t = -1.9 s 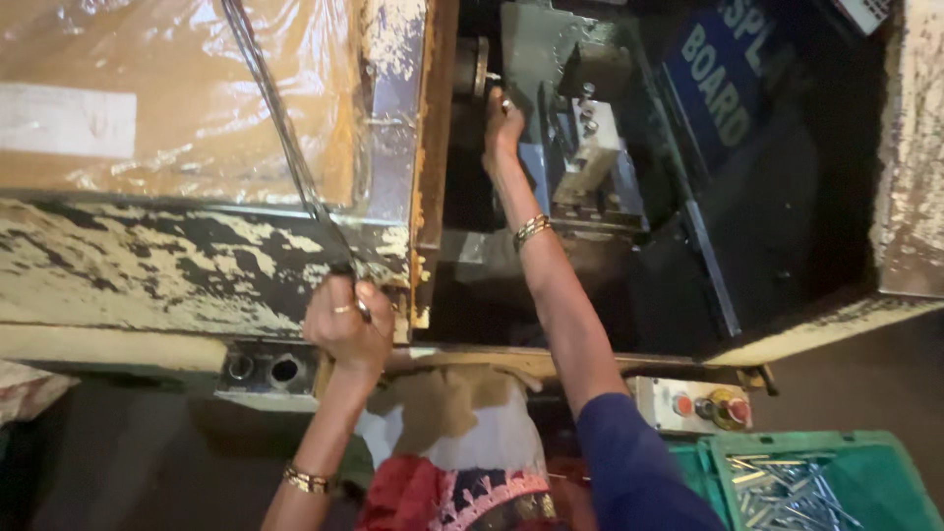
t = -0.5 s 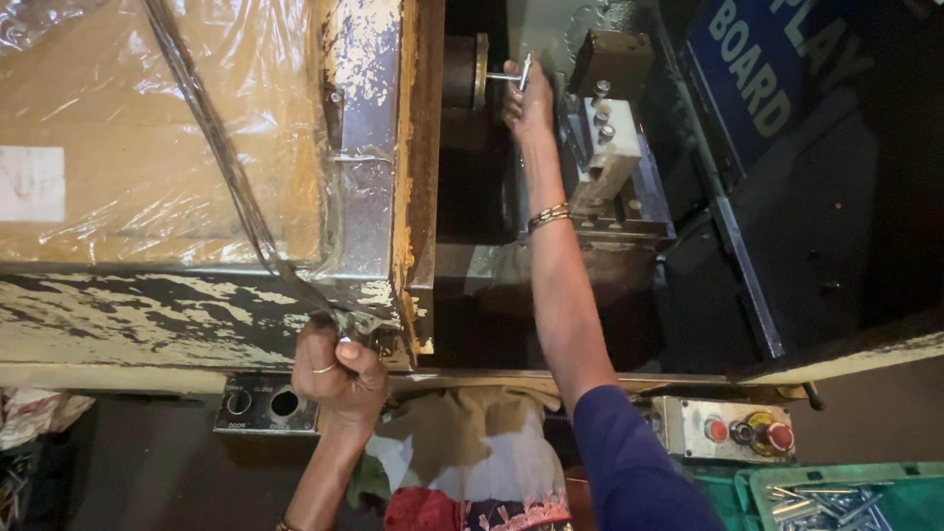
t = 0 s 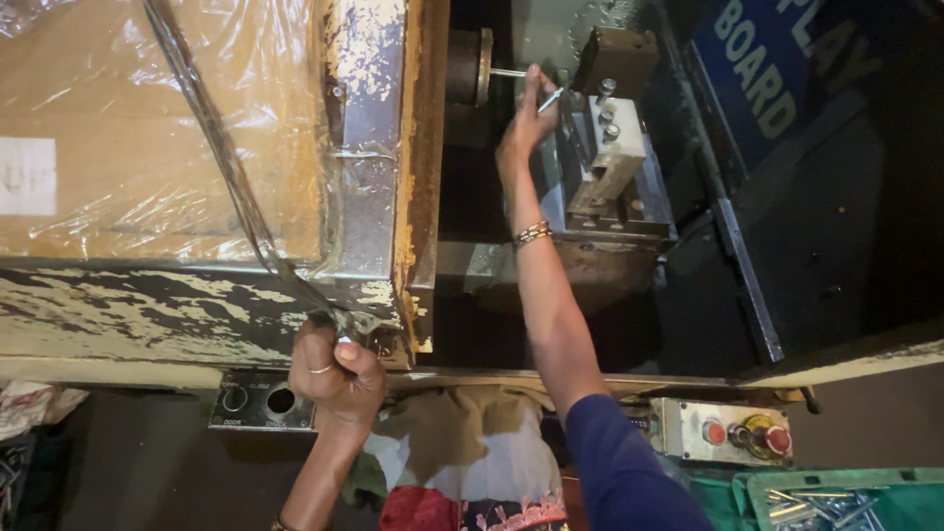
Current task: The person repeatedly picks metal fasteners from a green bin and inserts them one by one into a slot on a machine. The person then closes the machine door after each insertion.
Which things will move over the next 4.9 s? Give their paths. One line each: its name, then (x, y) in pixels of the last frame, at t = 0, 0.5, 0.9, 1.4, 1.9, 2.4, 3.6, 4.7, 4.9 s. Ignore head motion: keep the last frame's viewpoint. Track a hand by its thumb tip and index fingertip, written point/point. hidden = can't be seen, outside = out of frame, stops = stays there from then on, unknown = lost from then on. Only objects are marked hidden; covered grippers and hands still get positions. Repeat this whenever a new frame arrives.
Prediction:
sliding machine door with peeling paint: (147, 258) (110, 258) (180, 255) (164, 259) (164, 259) (164, 259) (519, 287) (635, 299) (635, 294)
metal pin: (550, 100) (529, 95) (524, 88) (519, 80) (521, 84) (515, 94) hidden hidden hidden
black rotary switch knob: (233, 398) (233, 398) (233, 398) (236, 385) (228, 378) hidden hidden hidden hidden
left hand: (342, 334)/(337, 336) (353, 331)/(347, 328) (381, 316)/(370, 324) (247, 371)/(224, 378) (238, 387)/(224, 377) (243, 398)/(235, 390) (525, 360)/(508, 365) (674, 328)/(655, 329) (672, 330)/(657, 329)
right hand: (535, 67)/(532, 72) (505, 71)/(505, 70) (512, 73)/(515, 76) (501, 76)/(512, 72) (508, 85)/(508, 65) (497, 98)/(499, 78) (748, 411)/(766, 398) outside (829, 528)/(824, 507)

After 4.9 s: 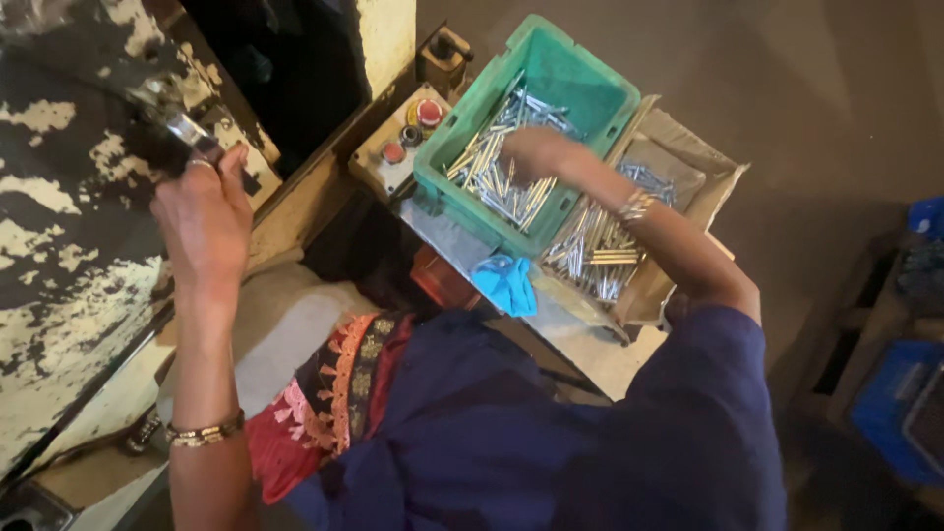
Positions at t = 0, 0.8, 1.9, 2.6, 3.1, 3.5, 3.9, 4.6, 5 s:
sliding machine door with peeling paint: (74, 162) outside outside outside outside stops
metal pin: hidden hidden (367, 158) (365, 145) outside outside outside outside outside
left hand: (234, 156)/(232, 166) (245, 152)/(250, 173) (251, 157)/(256, 168) (302, 123)/(309, 136) (112, 158)/outside outside outside outside outside
right hand: (520, 187)/(509, 177) (528, 206)/(522, 199) (366, 163)/(359, 178) (362, 151)/(363, 178) (71, 18)/outside outside outside outside outside

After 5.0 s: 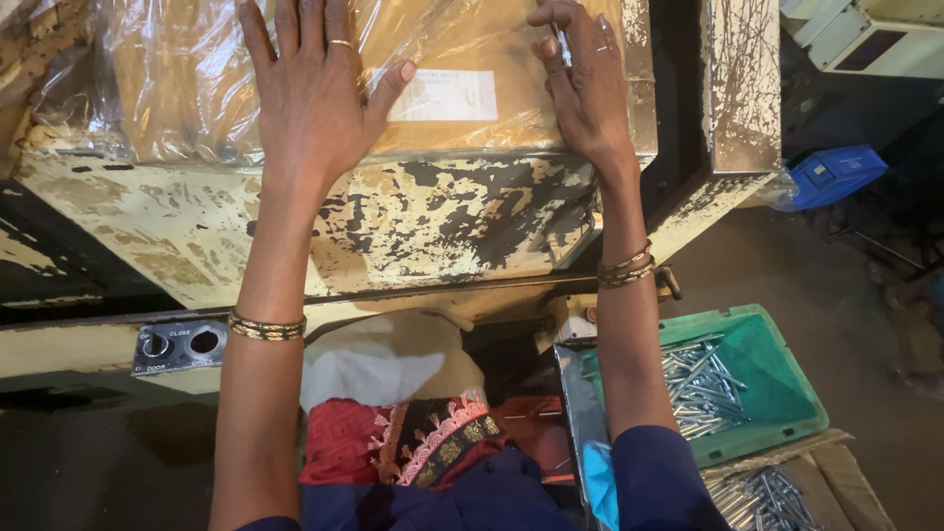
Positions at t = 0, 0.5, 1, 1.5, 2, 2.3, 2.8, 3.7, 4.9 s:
metal pin: (562, 44) (561, 45) (560, 46) (559, 47) (560, 46) (561, 44) (562, 45) (562, 46) (602, 42)
left hand: (411, 60)/outside (410, 61)/outside (410, 61)/outside (409, 61)/outside (409, 61)/outside (409, 62)/outside (409, 63)/outside (407, 64)/outside (461, 100)/(428, 22)
right hand: (544, 37)/(538, 19) (541, 38)/(536, 22) (540, 36)/(535, 24) (543, 37)/(536, 21) (541, 40)/(534, 24) (543, 40)/(538, 24) (544, 39)/(539, 24) (541, 43)/(537, 27) (587, 34)/(587, 25)

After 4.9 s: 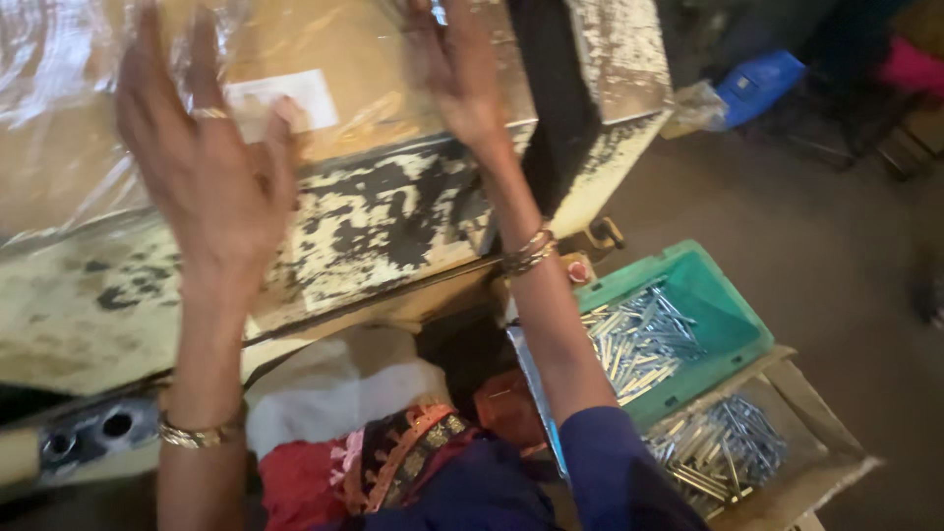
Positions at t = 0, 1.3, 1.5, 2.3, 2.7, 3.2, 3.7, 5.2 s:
sliding machine door with peeling paint: (280, 184) (280, 184) (280, 184) (250, 213) (144, 244) outside outside outside
metal pin: (438, 12) hidden hidden (630, 312) (491, 335) (305, 371) (183, 161) (160, 62)
left hand: (284, 108)/(206, 30) outside outside (490, 248)/(497, 248) (416, 261)/(443, 281) outside/(44, 411) (43, 332)/outside (49, 320)/outside
right hand: (418, 7)/outside (478, 27)/(449, 8) (565, 122)/(546, 99) (645, 326)/(619, 298) (498, 333)/(473, 323) (274, 368)/(265, 364) (149, 151)/(141, 144) (165, 38)/(167, 46)

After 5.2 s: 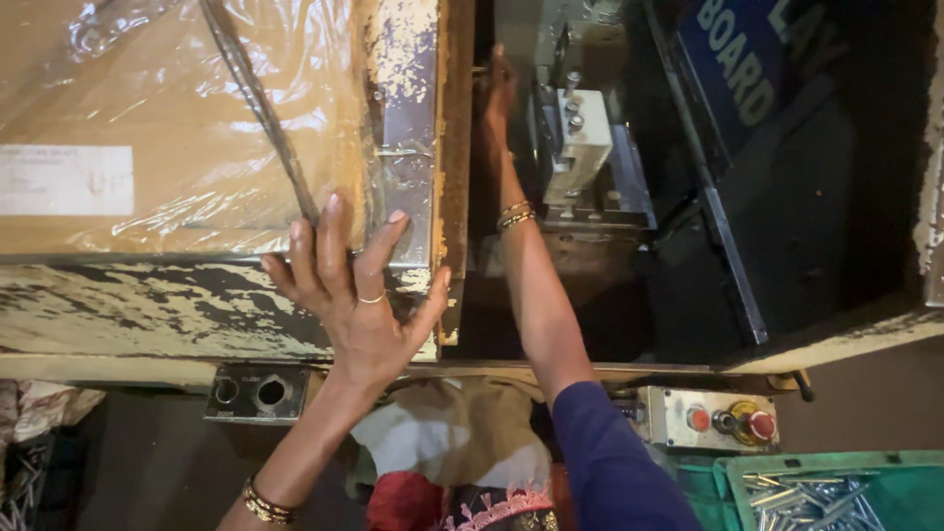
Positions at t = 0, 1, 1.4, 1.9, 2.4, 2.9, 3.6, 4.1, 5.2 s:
sliding machine door with peeling paint: (177, 258) (196, 293) (196, 293) (196, 293) (196, 293) (455, 270) (602, 252) (633, 256) (552, 204)
metal pin: hidden hidden hidden hidden hidden hidden (784, 366) outside hidden
black rotary switch knob: (226, 391) (226, 391) (232, 372) (224, 383) (320, 366) stops
left hand: (440, 267)/(395, 221) (298, 376)/(271, 366) (240, 374)/(234, 379) (232, 382)/(219, 384) (353, 400)/(341, 375) (396, 347)/(400, 342) (669, 331)/(654, 332) (756, 328)/(728, 329) (629, 398)/(625, 388)
right hand: (497, 52)/(488, 57) (512, 113)/(476, 104) (507, 110)/(479, 107) (514, 82)/(495, 67) (487, 121)/(490, 97) (719, 387)/(736, 373) (757, 390)/(780, 385) outside (802, 480)/(802, 477)

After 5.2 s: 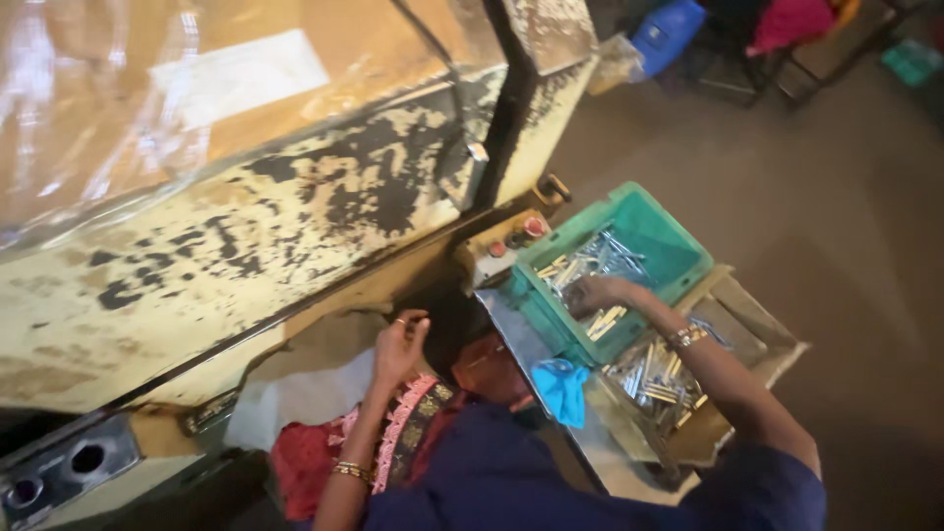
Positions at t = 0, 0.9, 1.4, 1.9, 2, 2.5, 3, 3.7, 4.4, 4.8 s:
metal pin: hidden (579, 224) (510, 259) (367, 28) outside outside outside outside outside outside
left hand: (425, 322)/(421, 315) (430, 329)/(427, 326) (436, 326)/(434, 319) (190, 70)/outside (192, 69)/outside (206, 85)/(88, 1) (205, 86)/(86, 4) (202, 85)/(80, 5) (192, 86)/(75, 10) (191, 84)/(64, 7)
right hand: (571, 312)/(573, 310) (585, 219)/(569, 222) (509, 269)/(502, 264) outside outside outside outside outside outside outside

